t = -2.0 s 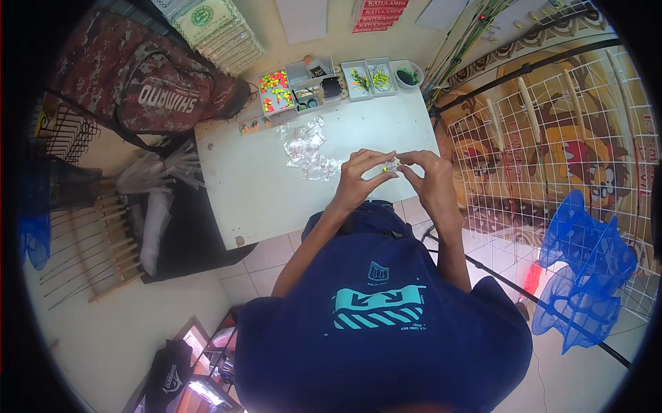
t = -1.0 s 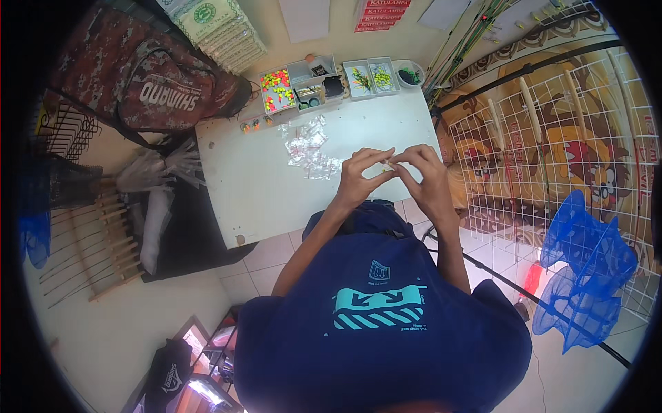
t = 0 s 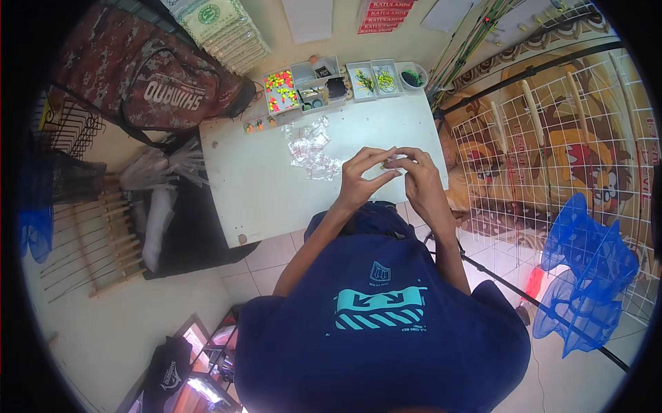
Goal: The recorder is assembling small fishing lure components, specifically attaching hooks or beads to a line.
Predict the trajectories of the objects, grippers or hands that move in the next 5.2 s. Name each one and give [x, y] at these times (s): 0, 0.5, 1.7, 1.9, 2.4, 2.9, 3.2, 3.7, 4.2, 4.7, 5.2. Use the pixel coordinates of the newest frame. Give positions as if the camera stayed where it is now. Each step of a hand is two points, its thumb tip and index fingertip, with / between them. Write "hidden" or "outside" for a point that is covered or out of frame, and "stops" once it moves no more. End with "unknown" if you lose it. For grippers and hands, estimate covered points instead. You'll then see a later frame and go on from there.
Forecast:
small clear plastic bag with yellow lure parts: [390, 164] [389, 164] [389, 163] [386, 162] [384, 162] [383, 163] [385, 164] [382, 162] [382, 159] [383, 162] [375, 170]
left hand: [395, 175]/[393, 150] [394, 174]/[392, 148] [395, 174]/[392, 149] [393, 173]/[390, 148] [393, 171]/[389, 146] [391, 172]/[387, 145] [393, 173]/[390, 147] [393, 172]/[388, 146] [391, 169]/[384, 141] [380, 158]/[377, 146] [371, 160]/[372, 161]
right hand: [409, 172]/[393, 163] [407, 171]/[391, 162] [402, 152]/[401, 149] [401, 152]/[400, 149] [415, 163]/[402, 153] [410, 169]/[392, 156] [408, 170]/[387, 160] [416, 168]/[396, 159] [404, 159]/[396, 151] [389, 155]/[392, 147] [383, 161]/[387, 150]

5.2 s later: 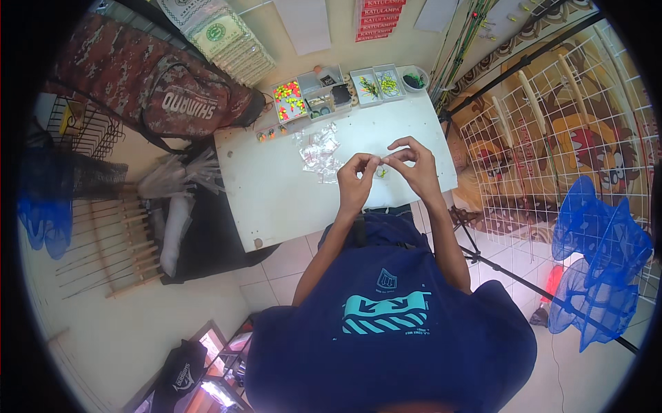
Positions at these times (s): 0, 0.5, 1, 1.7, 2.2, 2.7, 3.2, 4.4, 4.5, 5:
small clear plastic bag with yellow lure parts: [381, 169] [383, 187] [387, 188] [286, 190] [247, 159] [249, 143] stops
left hand: [376, 160]/[378, 161] [377, 178]/[377, 178] [378, 184]/[377, 183] [292, 193]/[288, 190] [268, 176]/[258, 162] [266, 162]/[257, 147] [266, 158]/[259, 143] [275, 170]/[264, 153] [285, 177]/[275, 160] [313, 186]/[308, 173]
right hand: [387, 159]/[391, 149] [385, 178]/[387, 165] [386, 180]/[388, 170] [299, 191]/[299, 185] [308, 197]/[304, 196] [310, 200]/[305, 198] [311, 200]/[305, 198] [311, 199]/[304, 198] [310, 200]/[304, 197] [328, 198]/[324, 193]

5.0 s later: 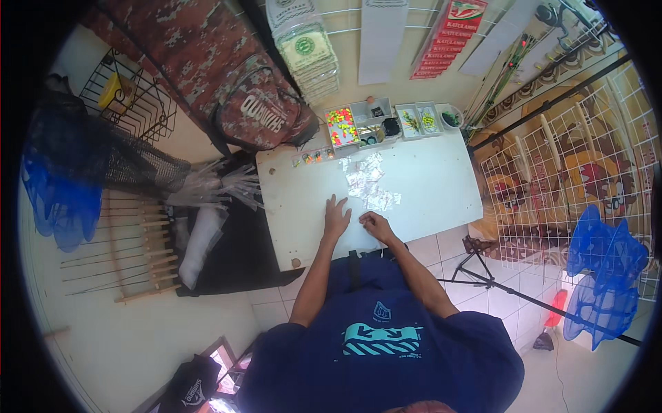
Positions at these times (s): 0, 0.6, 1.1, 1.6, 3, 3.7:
small empty clear plastic bag: hidden hidden [380, 205] [396, 197] [403, 192] [399, 196]
left hand: [350, 212]/[345, 199] [377, 210]/[364, 191] [380, 212]/[377, 200] [396, 199]/[393, 198] [402, 196]/[401, 196] [404, 199]/[397, 199]
right hand: [364, 223]/[360, 218] [402, 207]/[398, 205] [401, 203]/[397, 203] [400, 199]/[395, 187] [408, 184]/[407, 179] [402, 196]/[401, 195]

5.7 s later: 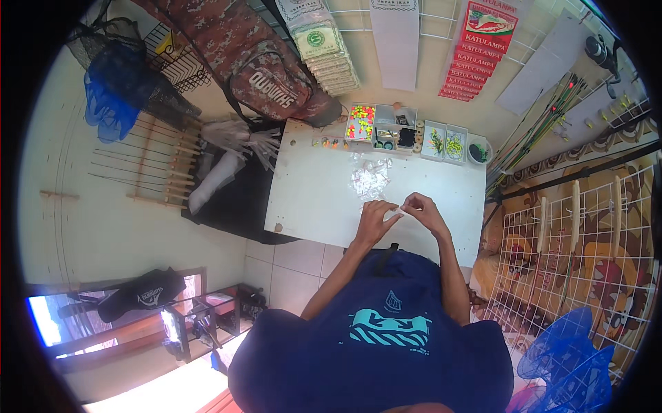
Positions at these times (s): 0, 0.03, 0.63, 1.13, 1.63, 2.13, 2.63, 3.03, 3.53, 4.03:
small empty clear plastic bag: [395, 213] [394, 213] [396, 212] [399, 209] [397, 202] [396, 205] [414, 208] stops
small yellow beaded lure piece: hidden hidden hidden hidden hidden hidden [451, 149] [457, 143] [432, 163] [426, 173]
left hand: [403, 219]/[398, 208] [402, 217]/[397, 208] [401, 216]/[398, 211] [406, 216]/[401, 204] [398, 209]/[397, 202] [396, 215]/[392, 205] [409, 220]/[405, 199] [411, 194]/[406, 182] [432, 172]/[430, 158] [425, 175]/[425, 171]
right hand: [403, 209]/[405, 209] [403, 208]/[404, 208] [401, 212]/[403, 211] [403, 211]/[403, 212] [429, 187]/[427, 185] [455, 156]/[453, 156] [453, 153]/[451, 151] [456, 144]/[456, 143] [437, 164]/[436, 162] [433, 174]/[428, 169]

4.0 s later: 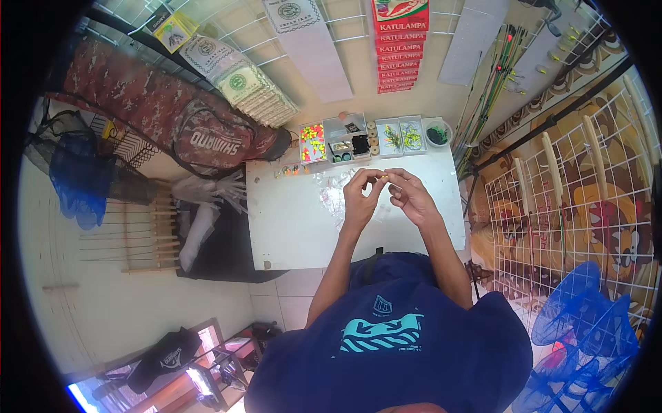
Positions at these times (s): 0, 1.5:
right hand: [392, 176]/[386, 172] [383, 186]/[386, 176]

